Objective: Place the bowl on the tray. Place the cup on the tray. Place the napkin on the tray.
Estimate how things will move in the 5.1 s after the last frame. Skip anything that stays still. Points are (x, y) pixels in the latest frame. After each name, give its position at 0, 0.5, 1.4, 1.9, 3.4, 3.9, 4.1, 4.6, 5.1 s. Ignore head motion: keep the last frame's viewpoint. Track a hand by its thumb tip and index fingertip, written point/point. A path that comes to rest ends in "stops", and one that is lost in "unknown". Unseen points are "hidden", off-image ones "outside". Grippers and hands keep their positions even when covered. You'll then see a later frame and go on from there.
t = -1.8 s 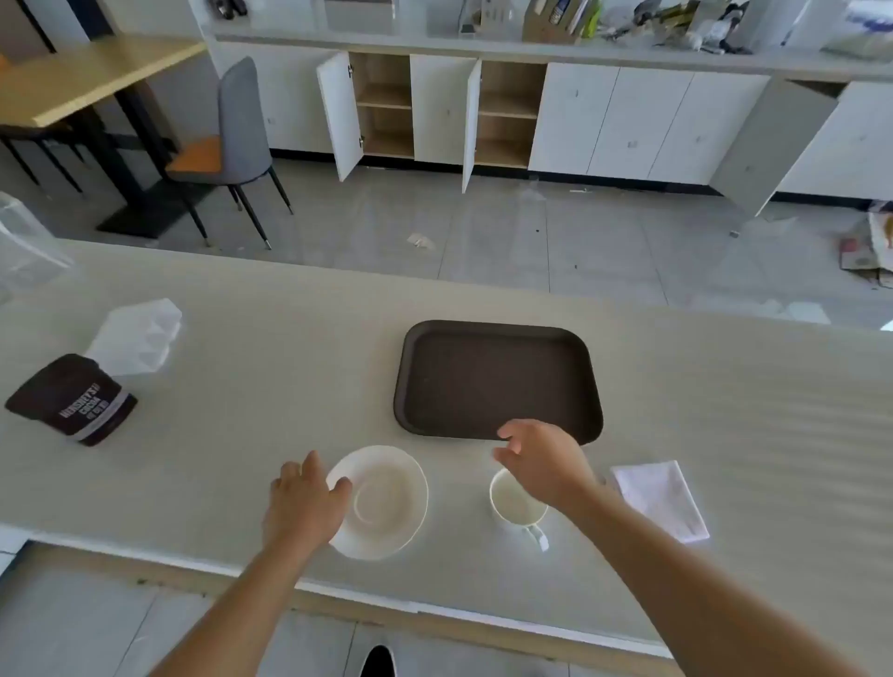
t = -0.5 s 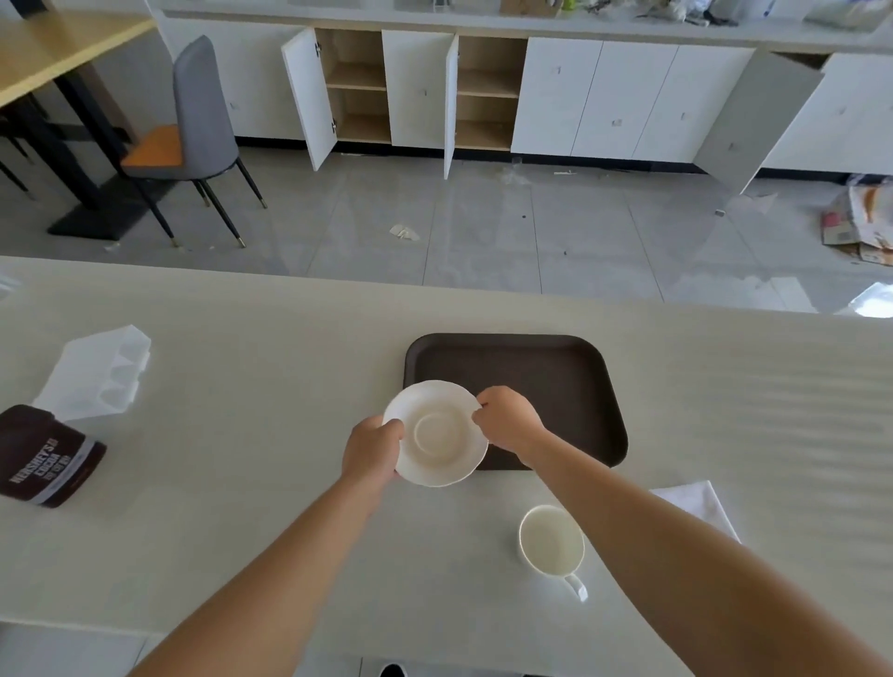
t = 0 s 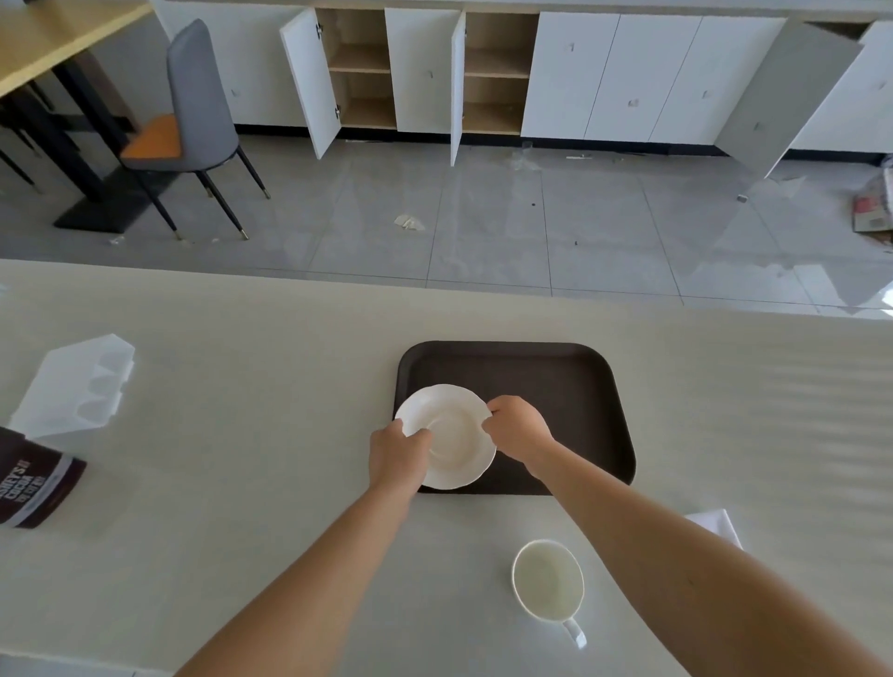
white cup with handle: (547, 582) (547, 582) (548, 574) (542, 490) (528, 436) stops
folded white napkin: (717, 528) (717, 528) (717, 528) (717, 528) (717, 528) (717, 528) (698, 573) (698, 493) (619, 442)
left hand: (422, 436)/(420, 437) (398, 448)/(402, 439) (378, 490)/(365, 454) stops
right hand: (498, 429)/(486, 431) (506, 434)/(505, 420) (573, 623)/(582, 611) (579, 521)/(581, 522) (612, 463)/(616, 448) (698, 548)/(733, 532) (692, 551)/(734, 558) (693, 472)/(712, 472) (619, 426)/(635, 425)

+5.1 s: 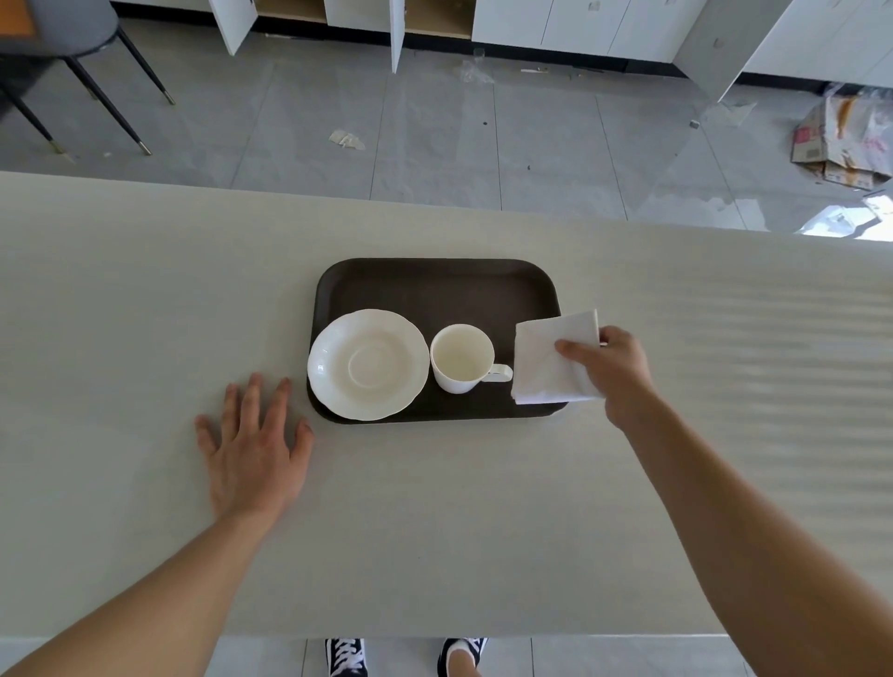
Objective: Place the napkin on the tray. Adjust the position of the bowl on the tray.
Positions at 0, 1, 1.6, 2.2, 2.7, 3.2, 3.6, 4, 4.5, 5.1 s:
shallow white bowl: (368, 364) (368, 364) (368, 364) (370, 364) (371, 334) (369, 307) (370, 300) stops
folded white napkin: (557, 359) (515, 361) stops
right hand: (558, 344)/(575, 343) (520, 314)/(529, 289) (409, 309)/(423, 311) (410, 320)/(406, 320) (418, 294)/(409, 297) (430, 279)/(419, 283) (432, 281)/(422, 280) (419, 282)/(417, 280) (424, 287)/(415, 287) (421, 293)/(413, 287)

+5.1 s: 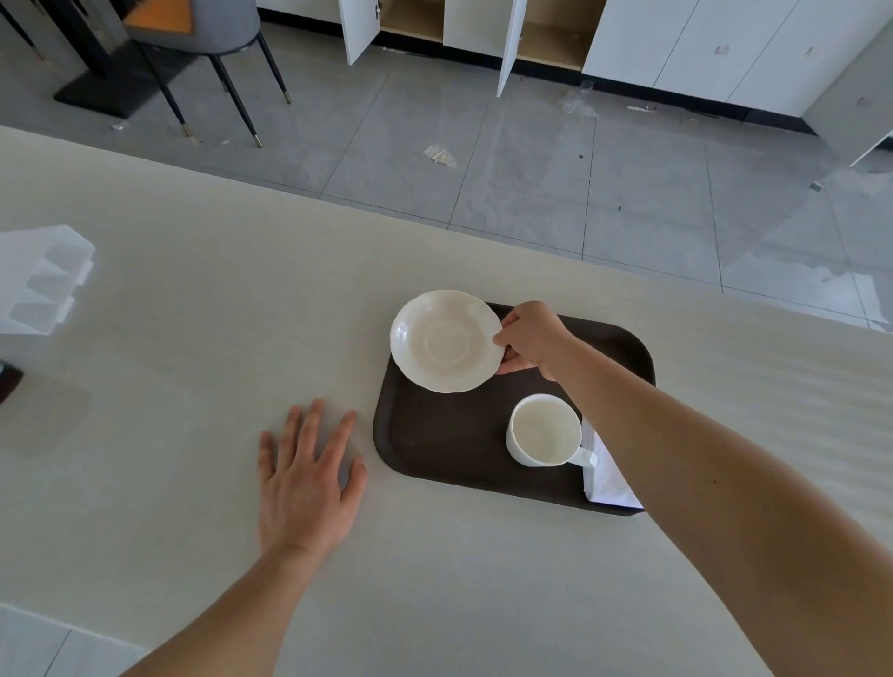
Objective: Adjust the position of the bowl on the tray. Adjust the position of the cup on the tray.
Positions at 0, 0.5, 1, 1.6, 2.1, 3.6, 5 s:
white cup with handle: (543, 431) (543, 431) (543, 431) (542, 404) (547, 356) stops
right hand: (506, 344)/(498, 337) (548, 340)/(541, 340) (588, 452)/(585, 443) (567, 427)/(576, 435) (566, 380)/(574, 402) (540, 375)/(546, 394) (684, 449)/(706, 449)

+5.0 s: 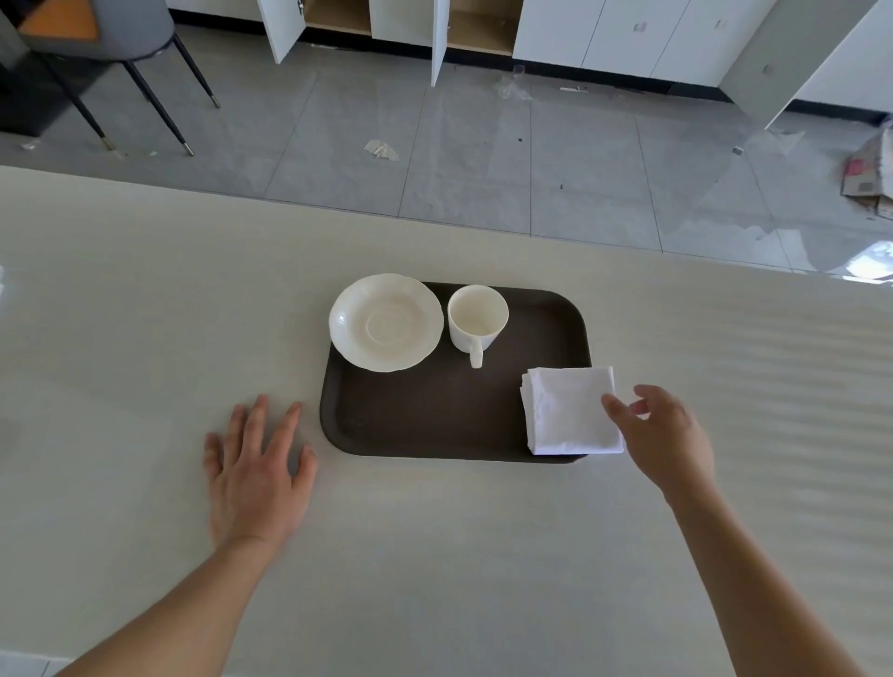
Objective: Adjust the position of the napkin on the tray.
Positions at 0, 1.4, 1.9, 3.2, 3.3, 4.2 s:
folded white napkin: (572, 410) (565, 371) (564, 360) (562, 334) (559, 334) (546, 330)
left hand: (301, 452)/(290, 411) (540, 423)/(536, 380) (510, 400)/(517, 394) (521, 394)/(527, 376) (532, 401)/(531, 362) (547, 407)/(528, 356)
right hand: (612, 394)/(634, 393) (574, 404)/(583, 378) (580, 397)/(584, 368) (556, 371)/(572, 331) (553, 357)/(573, 311) (517, 341)/(506, 307)

